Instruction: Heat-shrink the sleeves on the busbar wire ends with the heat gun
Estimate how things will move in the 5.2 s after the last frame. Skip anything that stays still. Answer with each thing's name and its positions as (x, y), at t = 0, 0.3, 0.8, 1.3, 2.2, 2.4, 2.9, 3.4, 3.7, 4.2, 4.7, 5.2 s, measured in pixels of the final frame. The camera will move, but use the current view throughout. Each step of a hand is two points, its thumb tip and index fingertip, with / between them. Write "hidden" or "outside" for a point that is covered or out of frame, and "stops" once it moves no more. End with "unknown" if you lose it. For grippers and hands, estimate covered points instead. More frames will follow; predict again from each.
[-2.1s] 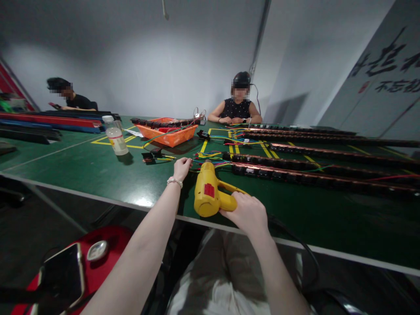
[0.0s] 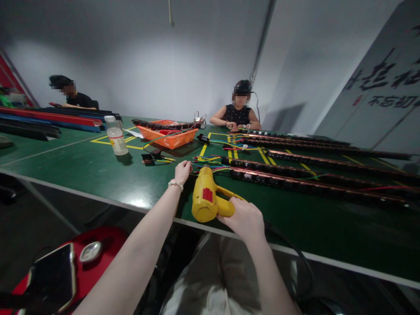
yellow heat gun: (206, 195) (223, 194) (219, 193) (198, 194) (206, 195) (216, 195) (223, 195) (211, 195) (195, 196) (191, 196) (211, 196) (227, 199)
right hand: (219, 212)/(231, 210) (235, 211)/(246, 210) (232, 211)/(243, 211) (212, 213)/(222, 209) (220, 212)/(231, 210) (229, 212)/(241, 211) (236, 213)/(248, 212) (224, 212)/(235, 213) (211, 213)/(219, 210) (206, 212)/(216, 210) (226, 213)/(237, 212) (241, 217)/(253, 219)

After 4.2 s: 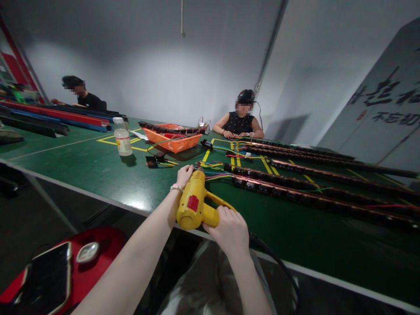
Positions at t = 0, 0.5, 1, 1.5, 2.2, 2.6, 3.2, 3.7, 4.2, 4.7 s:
yellow heat gun: (193, 201) (214, 203) (229, 207) (209, 205) (198, 205) (222, 204) (222, 205) (196, 206) (202, 206) (227, 204)
long black and copper busbar with wires: (310, 199) (310, 200) (313, 199) (313, 197) (316, 200) (314, 198) (320, 200) (320, 201) (318, 200) (316, 198)
right hand: (207, 220)/(218, 218) (228, 222)/(239, 222) (243, 227)/(255, 230) (224, 224)/(234, 223) (213, 222)/(223, 218) (234, 222)/(247, 222) (236, 224)/(247, 224) (211, 225)/(221, 219) (216, 224)/(227, 220) (240, 223)/(252, 224)

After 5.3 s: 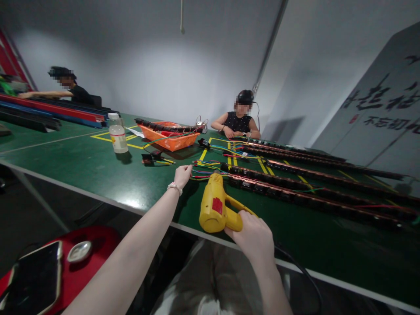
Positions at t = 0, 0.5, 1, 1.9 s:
yellow heat gun: (215, 204) (190, 206) (190, 206) (225, 212)
right hand: (228, 224)/(239, 223) (205, 226)/(216, 220) (205, 224)/(216, 220) (239, 230)/(251, 228)

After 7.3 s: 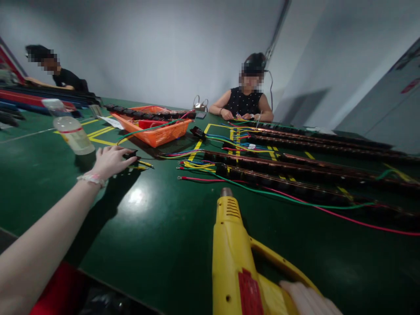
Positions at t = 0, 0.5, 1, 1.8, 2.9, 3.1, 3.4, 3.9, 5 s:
yellow heat gun: hidden (239, 259) (239, 259) (237, 266) (243, 278) (231, 274) (203, 277) (219, 273) (209, 270)
black connectors with short wires: (131, 161) (120, 166) (147, 177) (179, 187) (187, 194) (186, 190) (185, 193) (186, 192) (187, 189)
left hand: (139, 157)/(135, 152) (143, 170)/(146, 162) (181, 183)/(179, 184) (178, 187)/(177, 181) (191, 198)/(195, 182) (186, 195)/(192, 179) (184, 197)/(191, 181) (184, 195)/(192, 181) (194, 192)/(193, 181)

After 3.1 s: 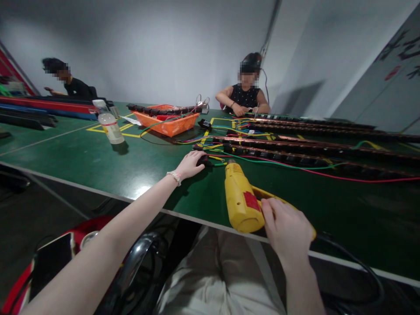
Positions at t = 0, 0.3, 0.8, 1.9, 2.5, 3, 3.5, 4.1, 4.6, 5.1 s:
yellow heat gun: (243, 200) (225, 202) (235, 202) (228, 200) (231, 201) (248, 199) (232, 200) (224, 204) (249, 200) (225, 200)
right hand: (263, 202)/(265, 209) (249, 203)/(248, 209) (262, 202)/(257, 203) (249, 200)/(249, 207) (253, 200)/(253, 206) (269, 199)/(269, 205) (249, 200)/(249, 206) (244, 200)/(243, 206) (271, 200)/(268, 203) (247, 200)/(244, 205)

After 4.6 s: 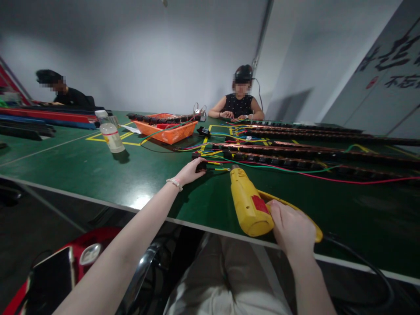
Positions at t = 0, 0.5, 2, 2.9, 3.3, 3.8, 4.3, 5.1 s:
yellow heat gun: (251, 205) (228, 206) (229, 209) (249, 208) (236, 208) (223, 210) (240, 208) (240, 206)
right hand: (272, 204)/(269, 207) (250, 205)/(247, 210) (252, 205)/(248, 209) (273, 207)/(266, 209) (259, 209)/(255, 212) (245, 210)/(242, 213) (262, 207)/(259, 209) (262, 207)/(259, 211)

